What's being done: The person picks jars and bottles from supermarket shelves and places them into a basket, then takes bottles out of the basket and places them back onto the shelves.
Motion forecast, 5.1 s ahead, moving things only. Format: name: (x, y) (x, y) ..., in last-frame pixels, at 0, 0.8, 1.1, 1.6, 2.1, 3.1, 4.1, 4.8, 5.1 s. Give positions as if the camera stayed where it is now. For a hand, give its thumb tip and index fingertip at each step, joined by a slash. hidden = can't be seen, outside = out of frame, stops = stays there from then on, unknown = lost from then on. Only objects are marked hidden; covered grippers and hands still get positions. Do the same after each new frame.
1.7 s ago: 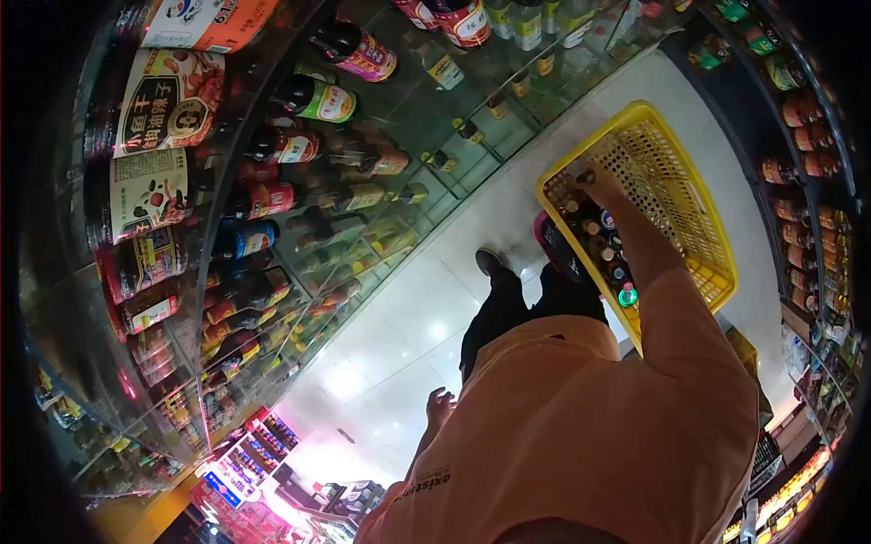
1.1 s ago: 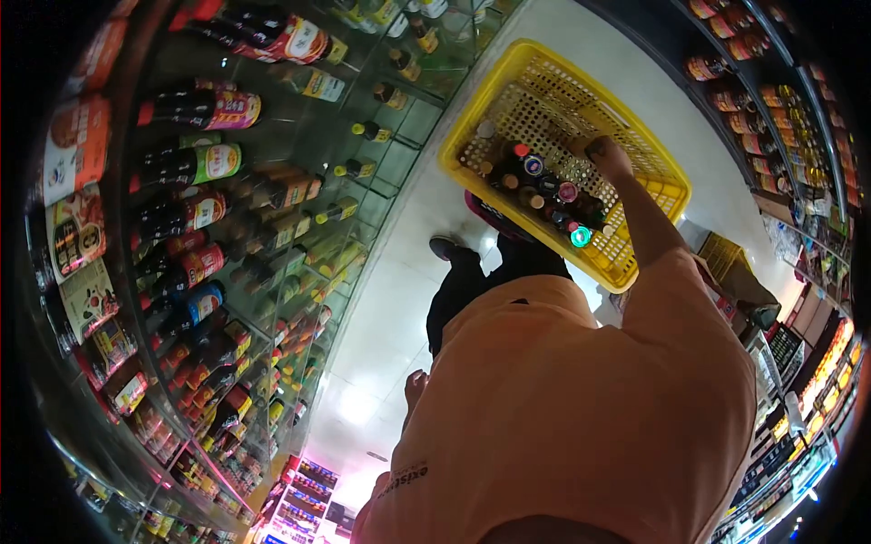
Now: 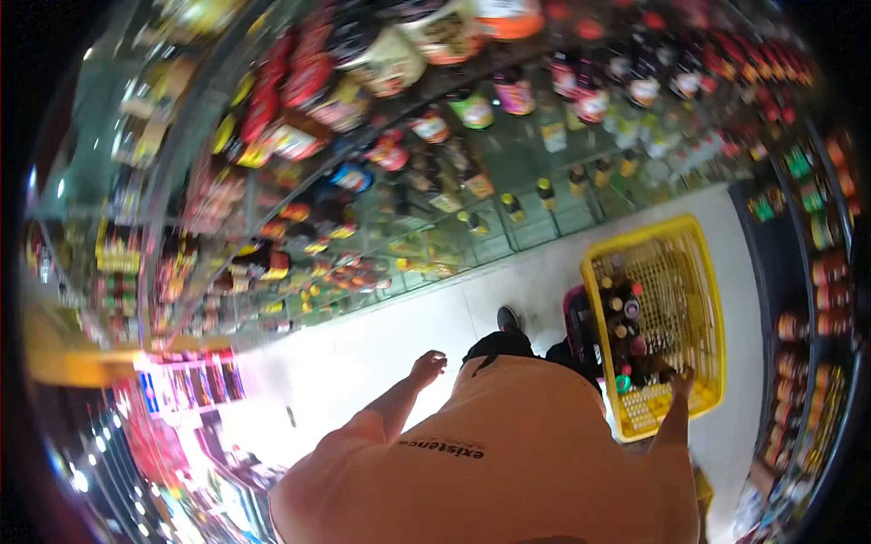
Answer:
red-lidded sauce jar: (288, 133) (380, 95) (369, 152) (489, 292) (608, 331) (658, 339) hidden (658, 352) (658, 352)
left hand: (444, 359)/(445, 355) (302, 149)/(276, 139) (286, 191)/(251, 167) (458, 332)/(465, 278) (554, 327)/(558, 311) (440, 411)/(436, 408) (341, 199)/(320, 193) unknown
right hand: (675, 370)/(686, 364) (507, 306)/(504, 295) (504, 310)/(505, 301) (480, 347)/(480, 297) (622, 363)/(640, 333) (661, 353)/(670, 340) (639, 366)/(643, 362) (611, 399)/(618, 393) (616, 398)/(623, 392)

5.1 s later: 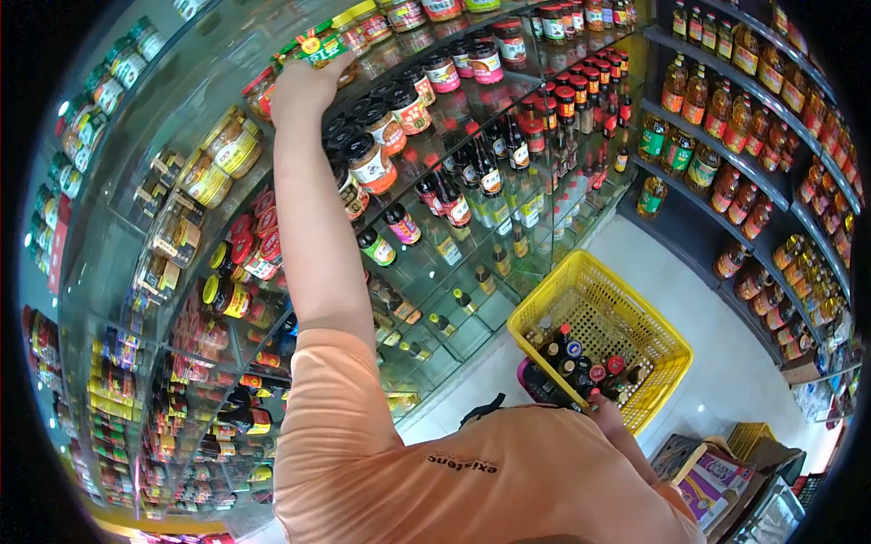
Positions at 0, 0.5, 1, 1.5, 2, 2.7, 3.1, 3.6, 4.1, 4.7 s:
green-lidded jar: (320, 46) (523, 297) (558, 355) (609, 335) (595, 344) (600, 353) stops
dark bottle with green label: hidden hidden hidden hidden hidden hidden (356, 357) (353, 358) (407, 369) (507, 349)
left hand: (352, 59)/(300, 73) (519, 325)/(516, 271) (532, 377)/(519, 345) (452, 476)/(448, 476) (457, 500)/(455, 500) (421, 444)/(413, 441) (375, 360)/(357, 363) (356, 345)/(350, 351) (418, 370)/(409, 361) (490, 385)/(486, 344)
right hand: (587, 409)/(590, 402) (579, 358)/(583, 329) (569, 365)/(567, 345) (602, 339)/(612, 329) (592, 341)/(603, 336) (586, 362)/(589, 360) (570, 403)/(568, 398) (557, 412)/(556, 409) (432, 376)/(425, 350) (506, 356)/(523, 327)

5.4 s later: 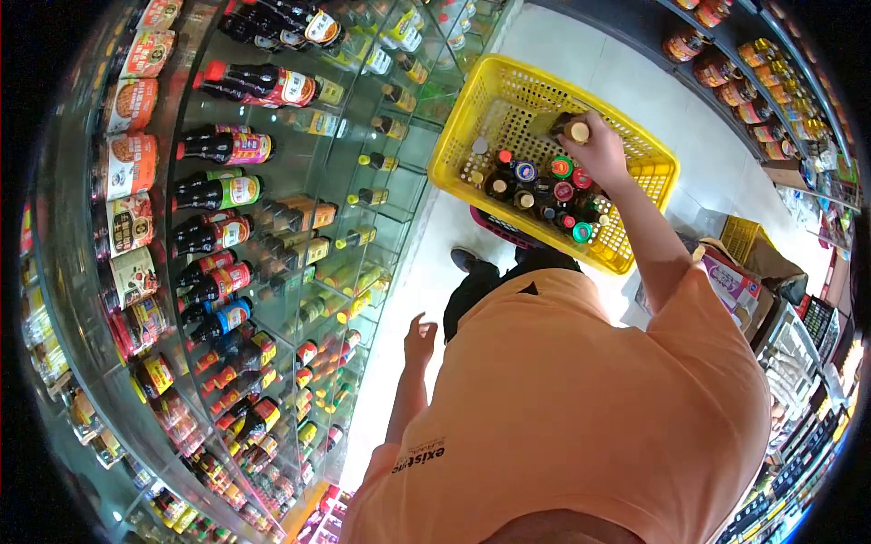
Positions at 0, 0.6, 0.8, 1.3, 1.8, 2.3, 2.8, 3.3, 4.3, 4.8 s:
dark bottle with green label: (566, 129) (548, 152) stops
dark bottle with pale label: hidden hidden hidden (299, 256) (299, 253) (362, 299) (444, 242) (528, 122) (536, 144) (536, 144)
left hand: (436, 326)/(426, 315) (462, 386)/(460, 384) (453, 378)/(451, 375) (321, 281)/(308, 288) (298, 249)/(291, 263) (371, 309)/(354, 295) (418, 269)/(398, 236) (436, 370)/(435, 368) (502, 422)/(503, 418) (501, 417)/(501, 411)
right hand: (562, 140)/(578, 127) (542, 155)/(553, 142) (540, 155)/(550, 145) (548, 164)/(554, 143) (514, 254)/(513, 244) (369, 315)/(362, 295) (452, 257)/(448, 232) (525, 125)/(539, 113) (545, 154)/(550, 136) (615, 331)/(615, 322)

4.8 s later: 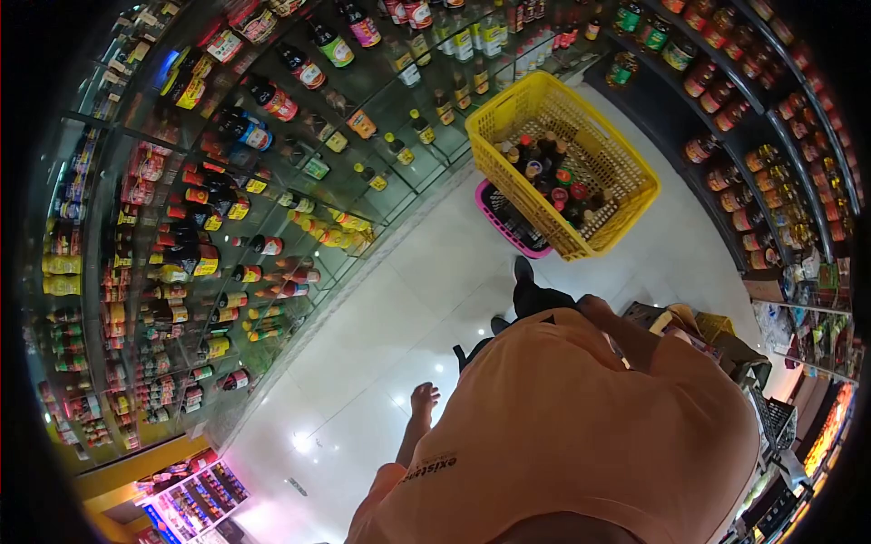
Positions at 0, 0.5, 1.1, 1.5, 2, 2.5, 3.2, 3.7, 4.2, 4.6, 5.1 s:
yellow shopping basket cart: (562, 163) (562, 163) (574, 166) (573, 161) (548, 160) (568, 154) (597, 120) (569, 99) stops
clear bottle with yellow and white label: hidden hidden hidden hidden hidden hidden (463, 43) (463, 43) (469, 32) (520, 48) (589, 36)
left hand: (430, 383)/(431, 381) (478, 352)/(477, 353) (656, 228)/(651, 224) (658, 184)/(650, 181) (630, 162)/(618, 165) (638, 159)/(627, 161) (635, 105)/(626, 108) (509, 18)/(494, 24) (498, 13)/(489, 13) (521, 23)/(522, 32) (585, 22)/(579, 28)
right hand: (578, 307)/(580, 302) (637, 332)/(636, 335) (693, 345)/(694, 342) (701, 330)/(697, 330) (752, 245)/(748, 245) (729, 211)/(728, 210) (695, 104)/(693, 109) (654, 73)/(654, 77) (666, 68)/(664, 68) (632, 48)/(630, 48) (594, 4)/(585, 8)

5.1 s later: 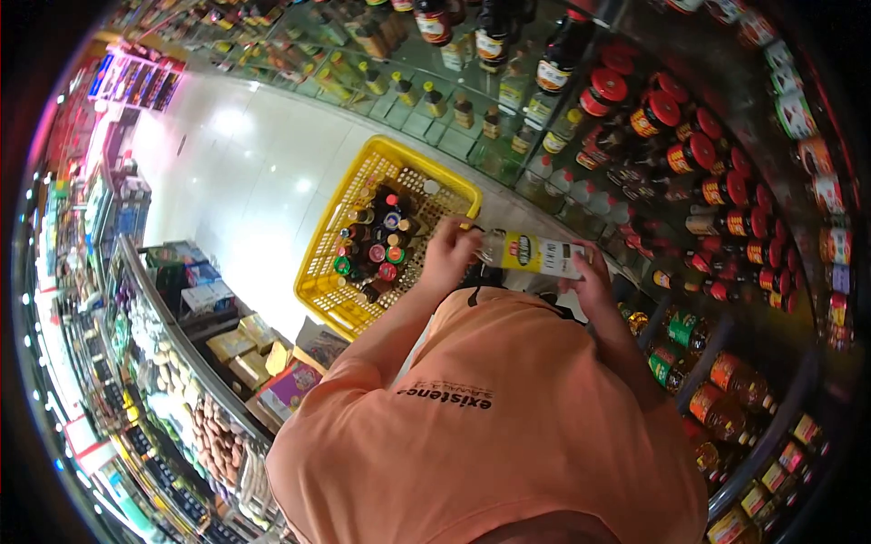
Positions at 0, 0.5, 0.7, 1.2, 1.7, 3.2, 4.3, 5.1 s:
clear bottle with yellow and white label: (528, 253) (484, 229) (430, 202) (419, 203) (423, 209) hidden (420, 213) (420, 213)
brown bottle with dark red label: hidden hidden hidden hidden hidden (681, 196) (591, 319) (350, 301)
left hand: (477, 234)/(472, 226) (426, 183)/(420, 190) (388, 154)/(381, 163) (413, 185)/(398, 188) (422, 193)/(407, 198) (684, 208)/(678, 186) (535, 288)/(522, 276) (347, 301)/(338, 310)
right hand: (576, 256)/(575, 243) (539, 239)/(528, 234) (540, 252)/(534, 244) (588, 321)/(584, 322) (583, 363)/(584, 360) (586, 410)/(584, 409) (613, 311)/(599, 299) (548, 284)/(549, 284)

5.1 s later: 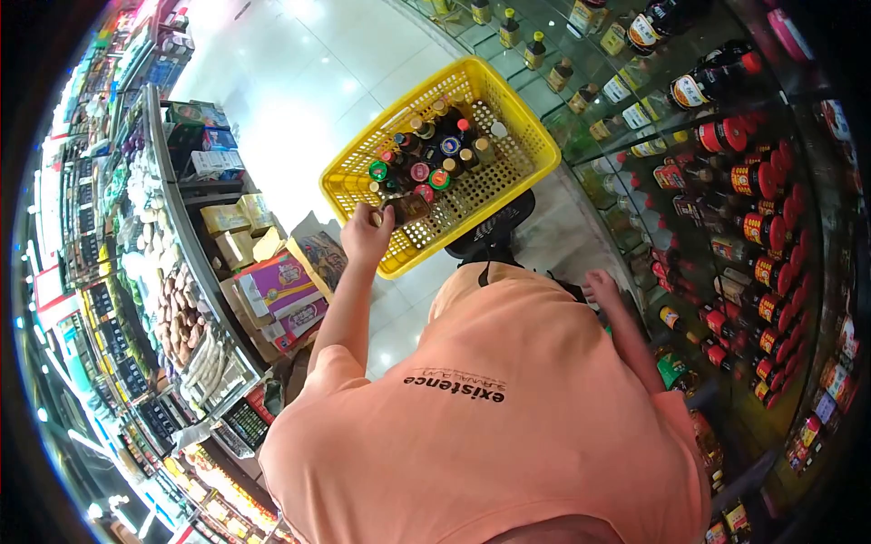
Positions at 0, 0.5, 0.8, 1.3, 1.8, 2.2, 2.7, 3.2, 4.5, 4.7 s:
brown bottle with dark red label: (401, 211) (414, 220) (417, 213) (427, 214) (427, 214) (427, 214) hidden hidden hidden hidden
clear bottle with yellow cap: hidden hidden hidden hidden (653, 145) (645, 174) (540, 218) (433, 200) (429, 216) hidden
left hand: (390, 209)/(375, 215) (411, 230)/(398, 233) (417, 228)/(405, 228) (422, 231)/(402, 226) (416, 274)/(404, 269) (452, 246)/(443, 235) (562, 200)/(551, 173) (425, 192)/(406, 181) (452, 218)/(440, 209) (464, 211)/(458, 206)
right hand: (587, 274)/(586, 274) (598, 295)/(597, 295) (597, 295)/(596, 295) (629, 250)/(634, 245) (661, 139)/(681, 136) (658, 177)/(668, 172) (545, 203)/(579, 142) (529, 192)/(527, 172) (624, 325)/(621, 325) (654, 324)/(653, 323)

